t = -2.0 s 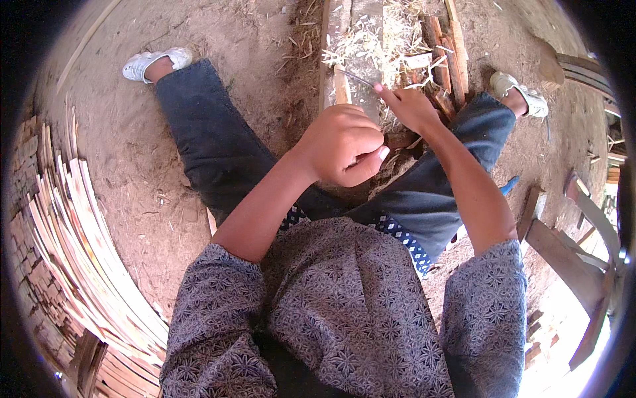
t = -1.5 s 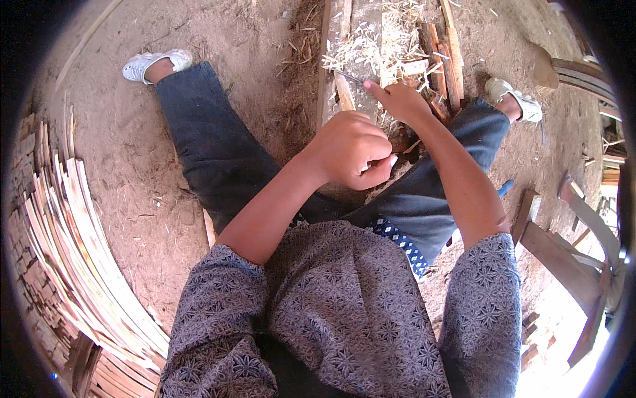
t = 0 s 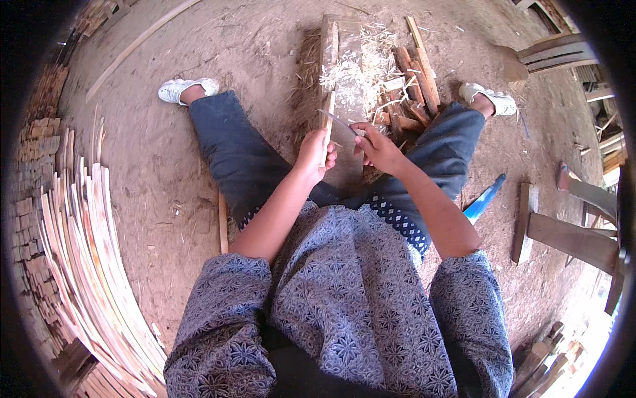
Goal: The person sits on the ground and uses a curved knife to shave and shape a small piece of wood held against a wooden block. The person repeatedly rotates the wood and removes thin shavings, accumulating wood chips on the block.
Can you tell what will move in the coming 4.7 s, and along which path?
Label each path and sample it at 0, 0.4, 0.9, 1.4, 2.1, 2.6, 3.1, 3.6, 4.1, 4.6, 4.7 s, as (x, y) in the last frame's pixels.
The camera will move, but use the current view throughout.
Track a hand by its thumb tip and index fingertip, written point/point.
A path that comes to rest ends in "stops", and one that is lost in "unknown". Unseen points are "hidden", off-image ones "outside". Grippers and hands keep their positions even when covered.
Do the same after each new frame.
curved knife: (348, 125) (341, 126) (345, 123) (331, 106) (345, 113) (353, 123) (348, 95) (347, 109) (353, 123) (347, 104) (351, 124)
small pale wooden stick: (327, 129) (326, 125) (328, 127) (330, 121) stops
left hand: (324, 128)/(327, 135) (321, 127)/(327, 132) (325, 127)/(328, 134) (331, 127)/(334, 132) (331, 126)/(333, 131) (332, 129)/(334, 134) (337, 128)/(337, 133) (337, 129)/(338, 135) (330, 129)/(335, 134) stops
right hand: (355, 138)/(351, 127) (351, 139)/(349, 130) (354, 129)/(358, 126) (339, 115)/(344, 113) (355, 119)/(361, 118) (361, 128)/(365, 128) (353, 102)/(357, 103) (355, 115)/(361, 114) (361, 129)/(366, 129) (355, 111)/(360, 112) (361, 127)/(366, 127)

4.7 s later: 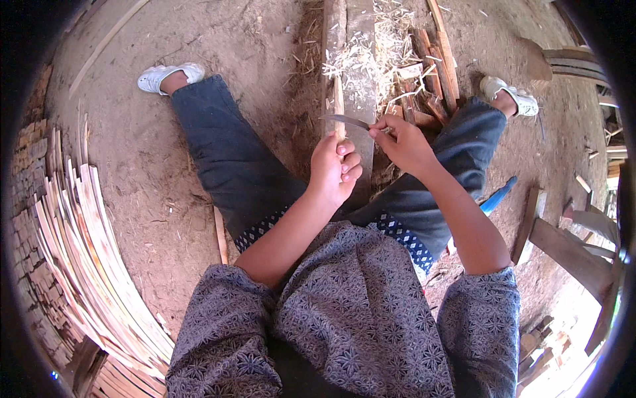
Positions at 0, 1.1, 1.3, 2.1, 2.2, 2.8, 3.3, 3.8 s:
curved knife: (362, 124) (356, 87) (348, 112) (364, 130) (367, 133) (344, 95) (366, 130) (361, 90)
left hand: (335, 130)/(344, 134) (339, 132)/(347, 135) (336, 131)/(346, 135) (341, 133)/(342, 138) (341, 132)/(342, 138) (341, 129)/(342, 134) (342, 140)/(339, 130) (351, 140)/(347, 130)
right hand: (373, 130)/(378, 129) (358, 98)/(371, 103) (358, 119)/(372, 134) (371, 136)/(382, 144) (374, 140)/(385, 147) (353, 102)/(366, 114) (373, 137)/(385, 146) (364, 101)/(377, 113)

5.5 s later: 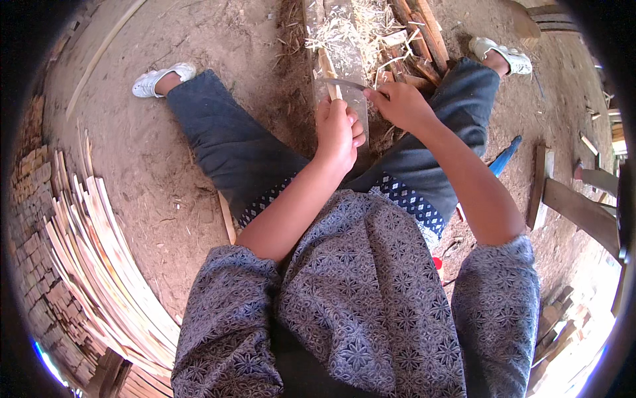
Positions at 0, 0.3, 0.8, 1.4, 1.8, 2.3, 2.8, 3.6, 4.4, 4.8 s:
curved knife: (358, 87) (341, 57) (358, 82) (344, 58) (363, 91) (364, 94) (345, 51) (352, 54) (360, 88) (344, 52)
left hand: (345, 102)/(341, 102) (344, 99)/(341, 100) (343, 101)/(341, 95) (342, 103)/(339, 101) (337, 100)/(337, 100) (335, 98)/(335, 103) (343, 98)/(342, 96) (341, 106)/(341, 100) (336, 101)/(340, 98) (338, 97)/(340, 88)
right hand: (364, 92)/(382, 103) (345, 60)/(363, 68) (363, 85)/(382, 96) (347, 67)/(364, 77) (377, 102)/(371, 91) (384, 111)/(374, 96) (355, 60)/(351, 57) (361, 63)/(359, 56) (378, 104)/(373, 92) (352, 68)/(352, 59)

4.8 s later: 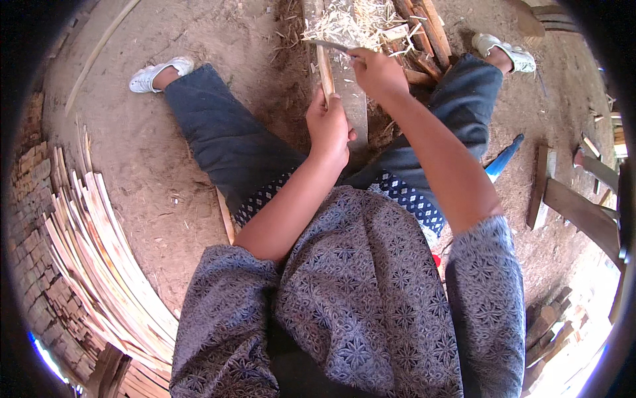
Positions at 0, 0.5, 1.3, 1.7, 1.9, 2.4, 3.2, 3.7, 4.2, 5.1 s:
curved knife: (344, 49) (347, 75) (358, 72) (372, 57) (357, 78) (340, 64) (315, 47) (354, 64) (361, 65) (326, 51)
left hand: (337, 95)/(340, 86) (337, 94)/(340, 90) (335, 93)/(338, 94) (337, 98)/(342, 99) (337, 96)/(339, 99) (336, 92)/(336, 91) (339, 90)/(341, 91) (337, 90)/(340, 95) (340, 94)/(343, 96) (338, 85)/(340, 86)
right hand: (352, 65)/(352, 56) (363, 91)/(358, 82) (371, 89)/(368, 79) (381, 73)/(380, 67) (371, 91)/(367, 83) (353, 75)/(350, 67) (329, 61)/(327, 55) (367, 77)/(364, 69) (374, 74)/(371, 68) (338, 61)/(336, 54)

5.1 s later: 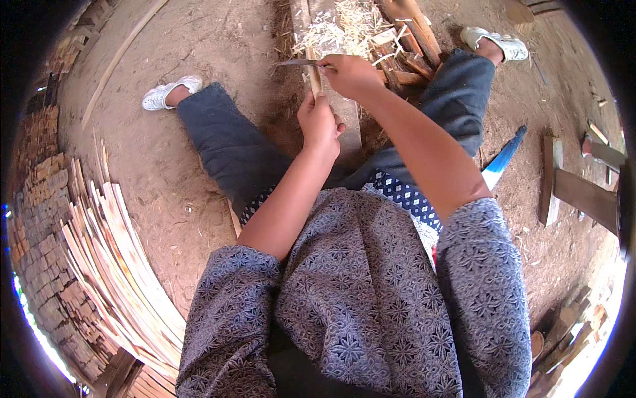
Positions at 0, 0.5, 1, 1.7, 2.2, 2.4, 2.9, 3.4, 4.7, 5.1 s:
curved knife: (313, 63) (323, 51) (344, 82) (333, 68) (344, 70) (319, 62) (341, 63) (340, 63) (342, 62) (338, 55)
left hand: (325, 92)/(328, 93) (321, 93)/(324, 95) (311, 96)/(320, 95) (313, 92)/(322, 88) (310, 90)/(317, 95) (316, 95)/(322, 98) (316, 95)/(321, 98) (316, 95)/(322, 98) (314, 96)/(320, 97) (324, 93)/(329, 98)
right hand: (325, 70)/(323, 64) (334, 57)/(332, 50) (356, 92)/(353, 86) (345, 76)/(344, 71) (353, 80)/(351, 72) (327, 69)/(329, 64) (349, 72)/(348, 67) (346, 70)/(347, 64) (349, 68)/(349, 62) (347, 63)/(346, 56)

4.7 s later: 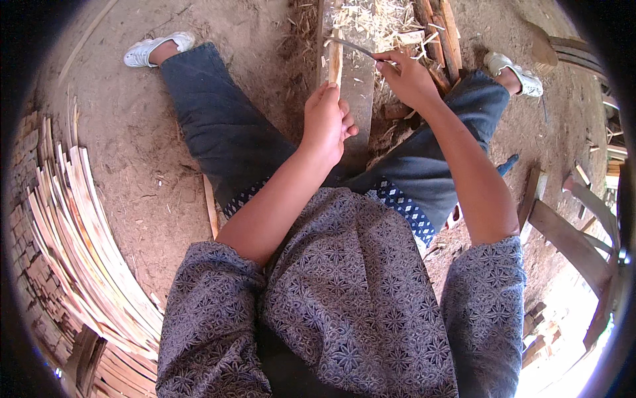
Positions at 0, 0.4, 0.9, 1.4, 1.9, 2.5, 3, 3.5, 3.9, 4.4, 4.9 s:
curved knife: (370, 54) (366, 44) (365, 46) (365, 50) (360, 39) (366, 43) (356, 32) (357, 34) (367, 38) (359, 36) (365, 36)
right hand: (377, 63)/(376, 56) (373, 56)/(374, 47) (369, 56)/(371, 51) (371, 60)/(372, 55) (364, 50)/(367, 43) (373, 53)/(373, 47) (363, 42)/(363, 36) (363, 46)/(364, 40) (371, 50)/(370, 46) (362, 45)/(363, 40) (367, 45)/(369, 40)

